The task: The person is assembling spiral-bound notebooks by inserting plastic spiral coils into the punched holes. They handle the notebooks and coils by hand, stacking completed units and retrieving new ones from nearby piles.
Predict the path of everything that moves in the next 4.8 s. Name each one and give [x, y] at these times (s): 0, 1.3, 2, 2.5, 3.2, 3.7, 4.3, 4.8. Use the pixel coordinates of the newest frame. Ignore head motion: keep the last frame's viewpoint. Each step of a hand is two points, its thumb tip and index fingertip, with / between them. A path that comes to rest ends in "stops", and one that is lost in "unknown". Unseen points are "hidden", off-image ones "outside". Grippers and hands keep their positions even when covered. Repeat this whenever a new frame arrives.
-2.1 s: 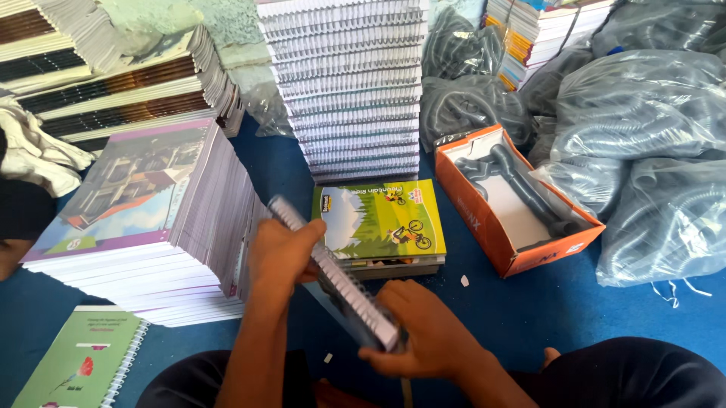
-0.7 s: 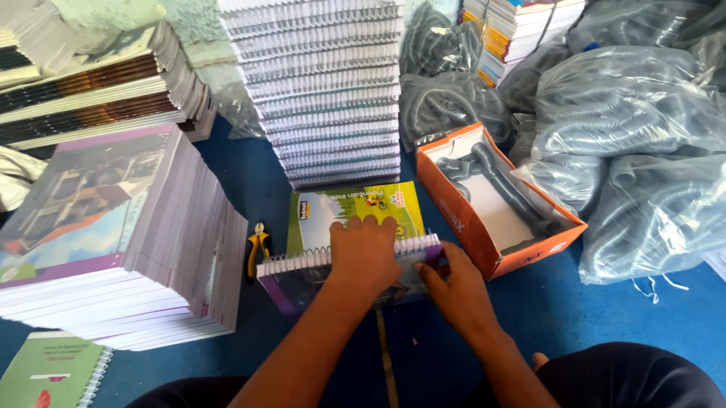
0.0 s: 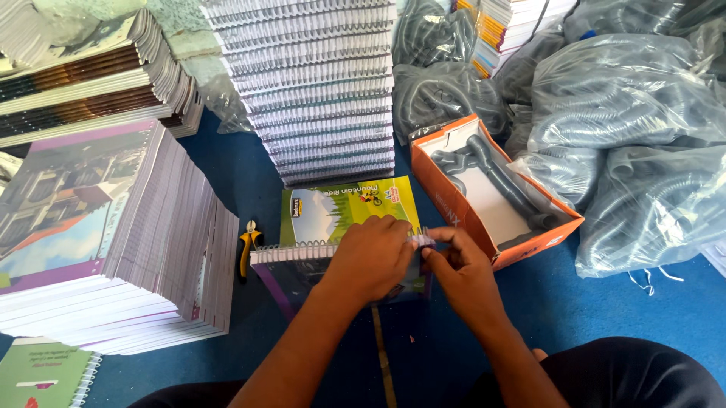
left hand: [413, 244]/[403, 238] [428, 252]/[421, 233] [422, 246]/[419, 239] [423, 251]/[426, 233] [424, 245]/[428, 231] [426, 243]/[432, 216] [429, 251]/[421, 227] [341, 271]/[332, 236]
right hand: [426, 255]/[427, 239] [433, 251]/[429, 254] [433, 242]/[427, 246] [444, 238]/[439, 243] [445, 228]/[437, 240] [447, 228]/[436, 236] [437, 230]/[429, 239] [415, 264]/[418, 246]

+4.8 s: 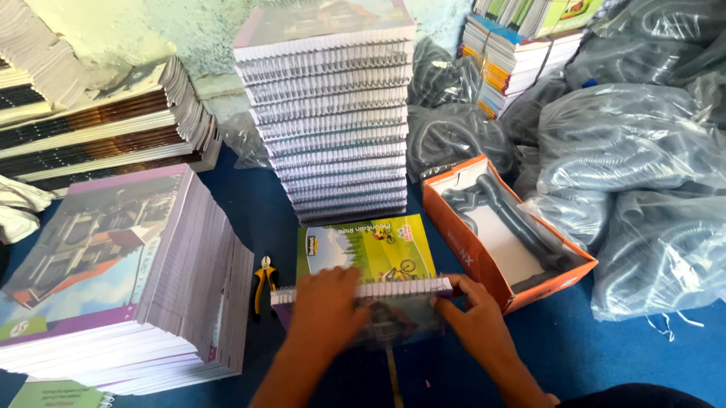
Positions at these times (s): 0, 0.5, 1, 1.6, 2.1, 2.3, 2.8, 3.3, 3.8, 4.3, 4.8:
spiral-bound notebook with house cover: [369, 313] [359, 313] [367, 264] [359, 236] [345, 237] [341, 238] [359, 218] [369, 223] [381, 255] [376, 266] [368, 265]
left hand: [366, 311]/[357, 276] [304, 321]/[296, 297] [297, 263]/[289, 249] [302, 243]/[293, 231] [300, 246]/[294, 233] [301, 248]/[296, 238] [308, 266]/[279, 255] [355, 275]/[340, 270] [354, 282]/[345, 278] [340, 286]/[338, 282] [310, 291]/[314, 293]
right hand: [437, 305]/[440, 285] [418, 307]/[424, 284] [432, 257]/[439, 242] [414, 224]/[423, 217] [342, 224]/[338, 194] [335, 228]/[330, 202] [356, 197]/[346, 184] [398, 187]/[401, 181] [413, 258]/[413, 248] [462, 233]/[446, 254] [438, 260]/[435, 264]

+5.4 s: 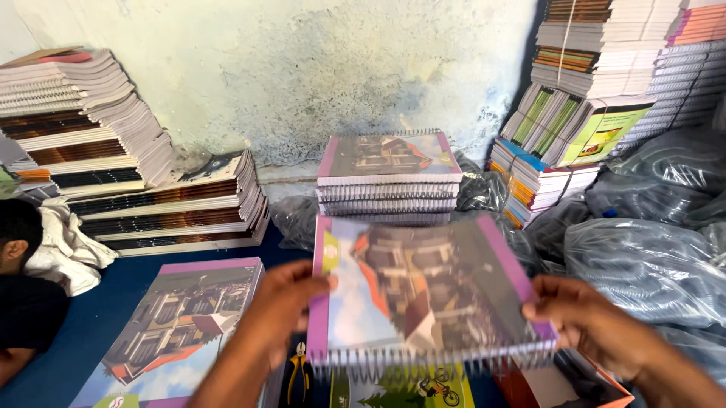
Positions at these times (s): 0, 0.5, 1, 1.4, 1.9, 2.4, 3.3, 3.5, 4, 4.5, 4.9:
spiral-bound notebook with house cover: [425, 292] [412, 176] [394, 150] stops
left hand: [331, 281]/[336, 275] [333, 158]/[331, 163] [333, 137]/[333, 141] [333, 149]/[329, 155] [333, 148]/[328, 162] [331, 144]/[349, 154] [355, 295]/[355, 287] [389, 365]/[394, 349] [398, 402]/[397, 378] [364, 384]/[363, 359] [293, 394]/[290, 358]
right hand: [530, 311]/[520, 302] [498, 180]/[493, 186] [456, 155]/[457, 163] [452, 155]/[460, 160] [453, 164]/[460, 170] [450, 154]/[438, 173] [487, 261]/[480, 269] [454, 336]/[449, 339] [425, 373]/[429, 366] [417, 373]/[425, 366] [415, 372]/[423, 365]

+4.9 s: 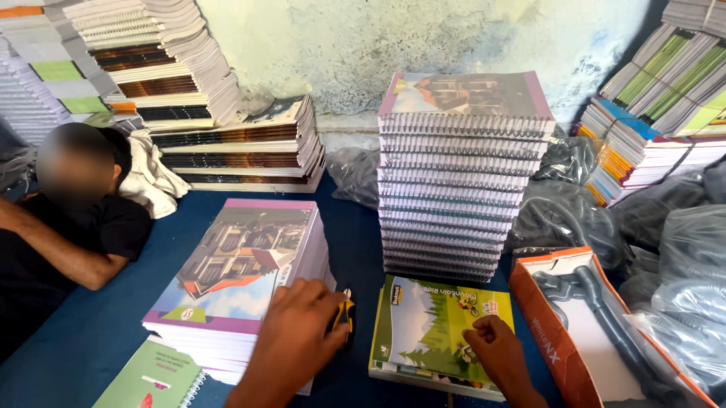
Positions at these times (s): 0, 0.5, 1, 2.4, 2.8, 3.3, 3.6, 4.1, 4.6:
unbound punched notebook with house cover: [240, 261] [240, 261] [243, 263] [238, 258] [240, 258] [236, 256] [234, 256] [233, 255] [221, 254]
left hand: [345, 333]/[344, 299] [270, 358]/[283, 298] [263, 346]/[275, 299] [209, 327]/[220, 326] [207, 316]/[221, 317] [194, 285]/[215, 291] [224, 288]/[231, 288] [223, 293]/[228, 293] [219, 299]/[208, 289]

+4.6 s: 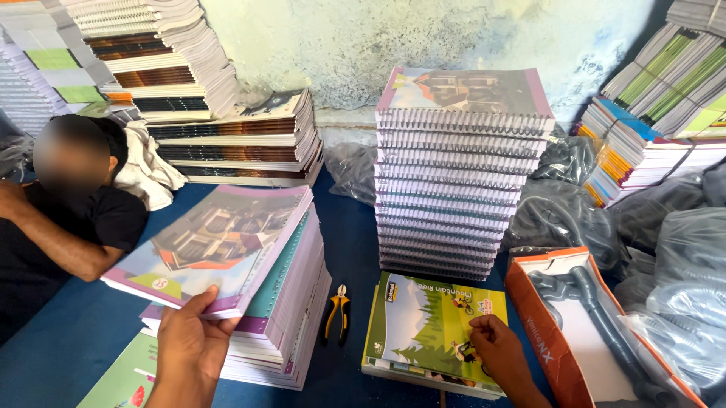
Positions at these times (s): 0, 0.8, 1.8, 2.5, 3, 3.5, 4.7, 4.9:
unbound punched notebook with house cover: [216, 247] [443, 314] [474, 318] [475, 314] [476, 311] [462, 305] [496, 289] [503, 293]
left hand: [211, 292]/[201, 282] [372, 333]/[379, 302] [407, 328]/[396, 292] [412, 309]/[405, 296] [413, 308]/[404, 293] [416, 309]/[410, 293] [443, 292]/[437, 282] [447, 295]/[439, 286]
right hand: [473, 335]/[473, 327] [540, 263]/[494, 286] [545, 339]/[545, 317] [541, 331]/[538, 316] [546, 326]/[540, 311] [476, 304]/[467, 243] [538, 295]/[528, 284] [537, 310]/[531, 295]

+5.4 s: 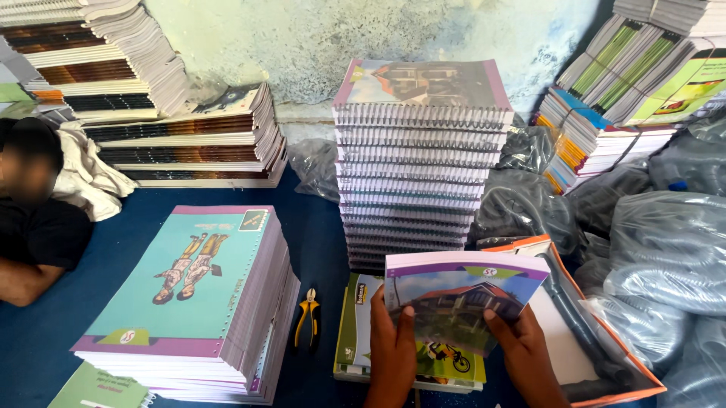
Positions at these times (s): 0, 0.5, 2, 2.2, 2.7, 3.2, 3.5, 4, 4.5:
unbound punched notebook with house cover: [463, 300] [462, 300] [440, 327] [434, 337] [422, 346] stops
left hand: [406, 302]/[394, 285] [406, 303]/[394, 291] [414, 348]/[405, 340] [426, 365]/[422, 359] [420, 372]/[419, 373] [416, 376]/[418, 380] [412, 377]/[417, 383] [416, 369]/[422, 378] [434, 364]/[438, 378]
right hand: [490, 315]/[491, 294] [485, 319]/[489, 298] [460, 295]/[458, 271] [445, 297]/[433, 272] [421, 305]/[399, 281] [417, 306]/[404, 287] [415, 311]/[411, 306] [444, 307]/[441, 297] [597, 337]/[613, 341]

